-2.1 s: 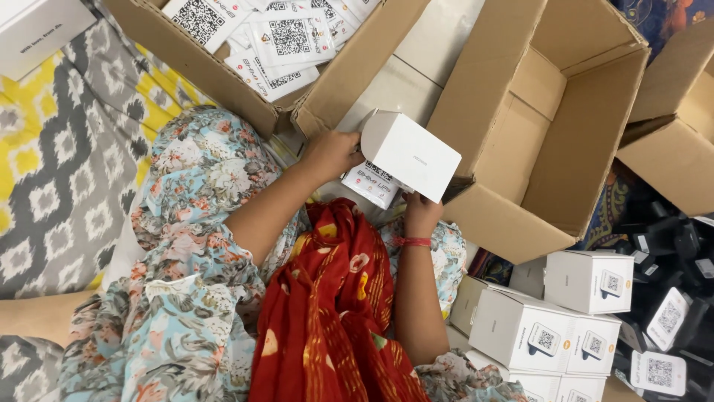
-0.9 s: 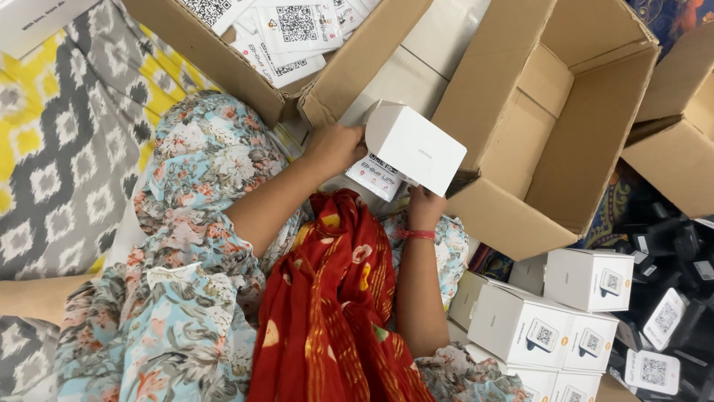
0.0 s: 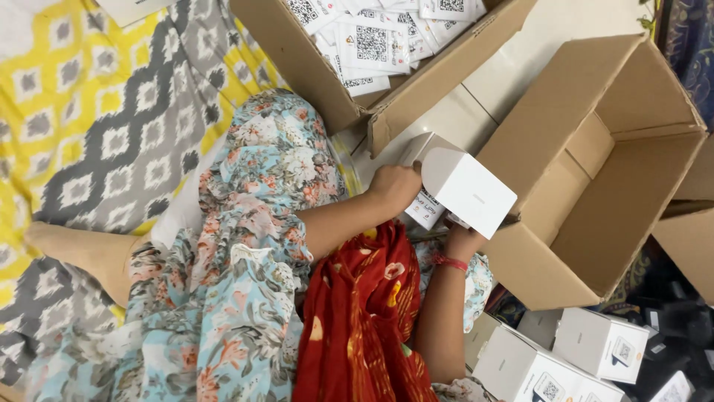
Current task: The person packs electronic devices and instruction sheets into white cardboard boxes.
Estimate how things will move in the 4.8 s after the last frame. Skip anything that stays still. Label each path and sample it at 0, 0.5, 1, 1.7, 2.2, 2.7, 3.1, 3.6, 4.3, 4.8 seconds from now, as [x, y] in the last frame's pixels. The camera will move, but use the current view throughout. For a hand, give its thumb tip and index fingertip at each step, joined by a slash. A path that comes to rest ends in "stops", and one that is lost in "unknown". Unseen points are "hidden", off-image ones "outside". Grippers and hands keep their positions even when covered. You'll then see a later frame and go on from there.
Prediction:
white product box: [457, 184] [451, 185] [455, 184] [436, 176] [467, 202] [481, 190] [486, 189] [491, 189] [474, 238] [604, 400]
left hand: [409, 179]/[413, 162] [399, 165]/[393, 168] [456, 177]/[460, 164] [415, 174]/[400, 146] [444, 196]/[454, 160] [455, 171]/[471, 148] [449, 162]/[469, 138] [444, 189]/[455, 169] [404, 202]/[420, 165] [532, 348]/[539, 293]
right hand: [467, 210]/[473, 202] [492, 220]/[491, 208] [520, 216]/[504, 202] [474, 201]/[458, 191] [501, 228]/[491, 212] [515, 202]/[510, 191] [507, 201]/[507, 190] [470, 206]/[493, 197] [428, 249]/[468, 229] [538, 396]/[554, 375]

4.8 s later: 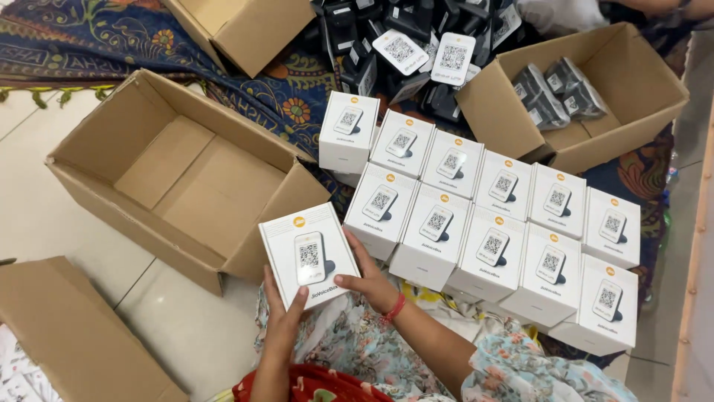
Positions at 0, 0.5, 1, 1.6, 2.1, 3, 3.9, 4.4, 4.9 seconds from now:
white product box: [309, 255] [297, 217] [327, 205] stops
long empty brown carton: [184, 179] [184, 179] [184, 179] [163, 156] [235, 4] outside stops
brown carton of bagged devices: [571, 98] [571, 98] [571, 98] [571, 98] [571, 98] [571, 98] [598, 78] [571, 73] [354, 163]
bagged QR code device: hidden hidden hidden hidden [526, 76] [526, 76] hidden hidden [265, 244]
left hand: [299, 283]/[262, 262] [294, 245]/[264, 213] [311, 214]/[311, 208] [214, 230]/[219, 226] [192, 103]/[192, 91] [417, 222]/[413, 192] [435, 269]/[431, 216] [420, 207]/[419, 191] [225, 231]/[275, 207]
right hand: [335, 281]/[340, 231] [409, 214]/[421, 192] [408, 213]/[421, 190] [412, 209]/[425, 186] [411, 213]/[426, 190] [410, 214]/[423, 191] [591, 108]/[598, 98] outside [608, 231]/[618, 190]

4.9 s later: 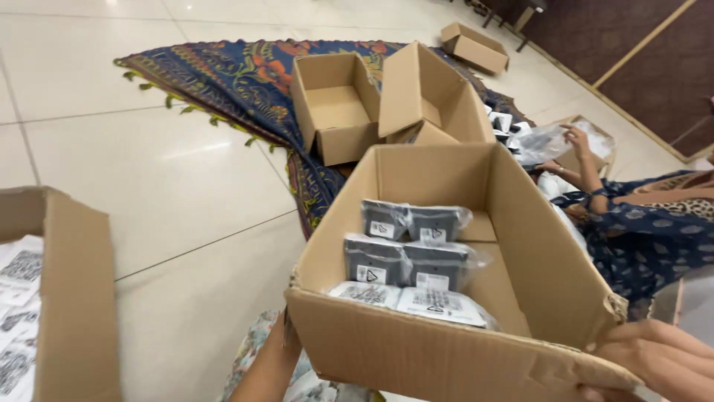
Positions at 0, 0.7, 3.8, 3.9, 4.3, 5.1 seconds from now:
brown carton of bagged devices: [441, 274] [217, 229] [252, 223] stops
white product box: hidden hidden outside outside outside [183, 344]
bagged QR code device: [363, 295] [199, 278] [255, 277] stops
right hand: [581, 381]/[590, 356] [317, 272]/[319, 260] [276, 379]/[270, 369] [274, 372]/[266, 363] [183, 385]/[173, 369] [229, 345]/[213, 357]

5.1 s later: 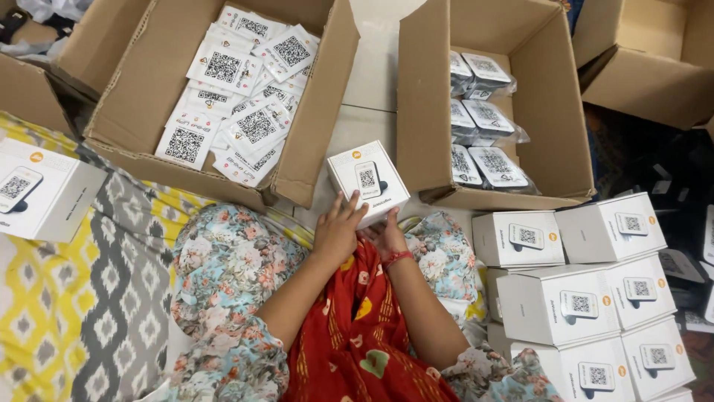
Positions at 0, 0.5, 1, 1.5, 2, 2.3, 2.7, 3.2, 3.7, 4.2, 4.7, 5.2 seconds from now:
white product box: [368, 182] [368, 182] [375, 188] [359, 191] [357, 191] [359, 187] [358, 198] [348, 203] [346, 202] [357, 197] [358, 188] [357, 191]
bagged QR code device: [463, 165] [463, 165] [463, 165] [463, 165] [463, 165] [463, 165] [463, 165] [444, 164] [446, 162] [505, 121] [388, 191] [363, 198]
left hand: [353, 231]/[365, 205] [348, 234]/[362, 194] [365, 216]/[336, 164] [313, 168]/[290, 143] [359, 220]/[352, 218] [372, 237]/[357, 212] [377, 239]/[364, 223] [367, 245]/[362, 228] [363, 248]/[360, 229] [376, 240]/[364, 225] [352, 224]/[348, 221] [345, 191]/[348, 194]
right hand: [396, 207]/[375, 208] [390, 215]/[388, 204] [403, 181]/[391, 168] [383, 215]/[393, 191] [372, 209]/[360, 180] [370, 201]/[361, 166] [460, 170]/[477, 164] [455, 159]/[470, 171] [450, 160]/[469, 157] [517, 146]/[530, 129] [404, 203]/[406, 188] [377, 212]/[391, 190]

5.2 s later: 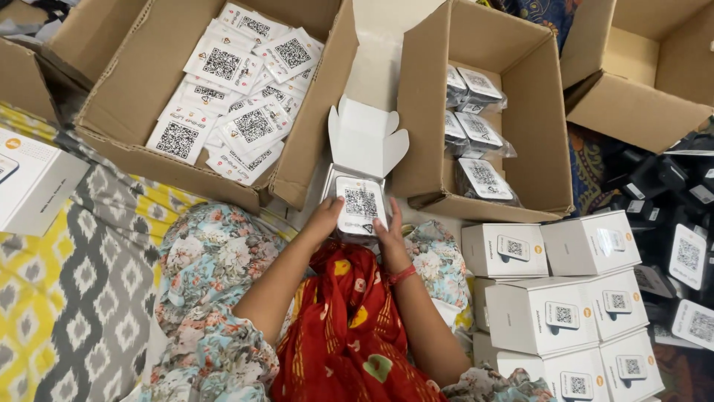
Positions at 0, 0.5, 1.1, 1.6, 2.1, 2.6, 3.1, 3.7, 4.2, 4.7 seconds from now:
bagged QR code device: [360, 205] [347, 204] [357, 190] stops
QR code instruction sheet: [253, 126] [253, 126] [253, 126] [253, 126] [253, 126] [253, 126] [253, 126] [242, 112] [245, 97] [232, 129]
left hand: [343, 198]/[345, 201] [326, 191]/[321, 185] [327, 184]/[323, 173] [284, 170]/[273, 148] [141, 249]/[127, 237] [209, 239]/[206, 245] [299, 238]/[291, 235] [224, 121]/[220, 105] [229, 117]/[226, 119] unknown
right hand: [376, 221]/[388, 199] [342, 243]/[367, 203] [341, 223]/[363, 190] [341, 220]/[365, 184] [351, 227]/[362, 187] [353, 227]/[360, 189] [360, 221]/[367, 202] [374, 186]/[376, 176] [376, 190]/[375, 179] [288, 298]/[281, 286]

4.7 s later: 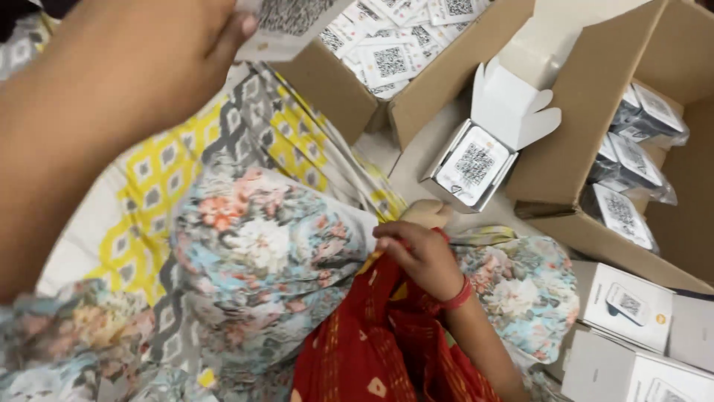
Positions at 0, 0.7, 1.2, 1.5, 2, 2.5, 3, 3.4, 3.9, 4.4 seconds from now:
QR code instruction sheet: [380, 67] [341, 121] [477, 178] [495, 176] [503, 140] [538, 127] [567, 140] [563, 141] [554, 138] [533, 142]
right hand: [390, 232]/[385, 220] [428, 191]/[457, 147] [529, 175]/[527, 169] [539, 175]/[538, 172] [543, 154]/[539, 146] [559, 157]/[564, 133] [565, 166]/[562, 150] [565, 152]/[565, 143] [604, 144]/[613, 139] [557, 152]/[562, 145]

